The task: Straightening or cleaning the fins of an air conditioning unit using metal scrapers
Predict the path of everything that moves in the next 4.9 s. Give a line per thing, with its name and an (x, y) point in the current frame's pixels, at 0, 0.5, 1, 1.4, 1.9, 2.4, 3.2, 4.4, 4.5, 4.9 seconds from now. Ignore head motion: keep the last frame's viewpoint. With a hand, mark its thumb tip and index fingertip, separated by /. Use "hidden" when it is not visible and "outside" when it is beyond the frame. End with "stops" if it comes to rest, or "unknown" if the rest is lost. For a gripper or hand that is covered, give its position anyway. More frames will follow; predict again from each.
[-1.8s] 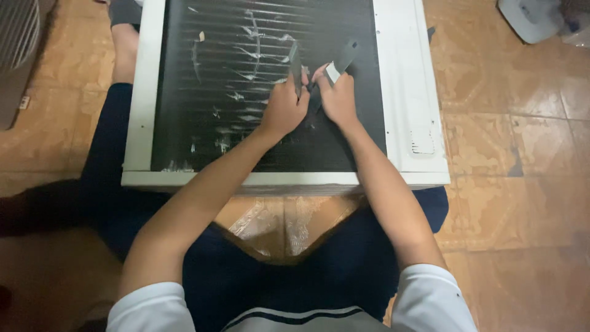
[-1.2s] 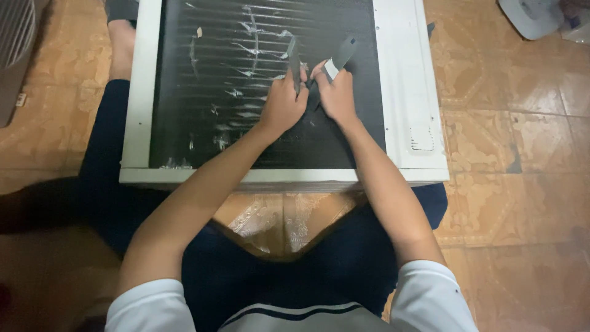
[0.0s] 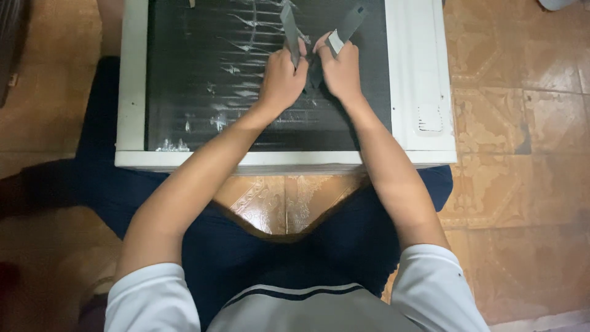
left hand: (302, 61)/(305, 53) (303, 61)/(305, 47) (299, 58)/(302, 49) (300, 60)/(303, 52) (302, 59)/(300, 56) (297, 55)/(301, 45) (299, 50)/(302, 56) (302, 43)/(307, 44) (306, 51)/(305, 49) (303, 54)/(307, 45)
right hand: (321, 47)/(316, 53) (322, 48)/(316, 52) (323, 48)/(317, 52) (322, 45)/(315, 51) (320, 47)/(314, 51) (324, 43)/(320, 51) (321, 44)/(316, 51) (324, 38)/(317, 46) (320, 34)/(316, 41) (319, 39)/(314, 46)

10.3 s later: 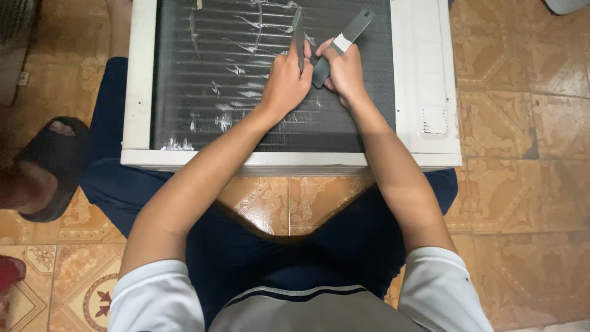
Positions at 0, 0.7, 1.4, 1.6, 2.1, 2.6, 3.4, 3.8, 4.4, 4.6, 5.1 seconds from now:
plain metal scraper: (299, 39) (300, 38) (299, 38) (288, 33) (253, 27) (269, 19) (283, 27) (288, 30) (292, 32) stops
metal scraper with white band: (343, 43) (338, 41) (342, 37) (354, 36) (349, 37) (354, 40) (347, 48) stops
left hand: (303, 62)/(310, 52) (304, 62)/(310, 46) (304, 60)/(310, 46) (298, 54)/(302, 42) (270, 42)/(272, 21) (291, 35)/(290, 19) (300, 44)/(302, 31) (300, 46)/(305, 33) (305, 48)/(307, 34) stops
right hand: (325, 49)/(319, 57) (324, 50)/(317, 56) (324, 41)/(319, 47) (337, 31)/(330, 37) (328, 43)/(328, 31) (330, 40)/(338, 21) (326, 44)/(333, 32) stops

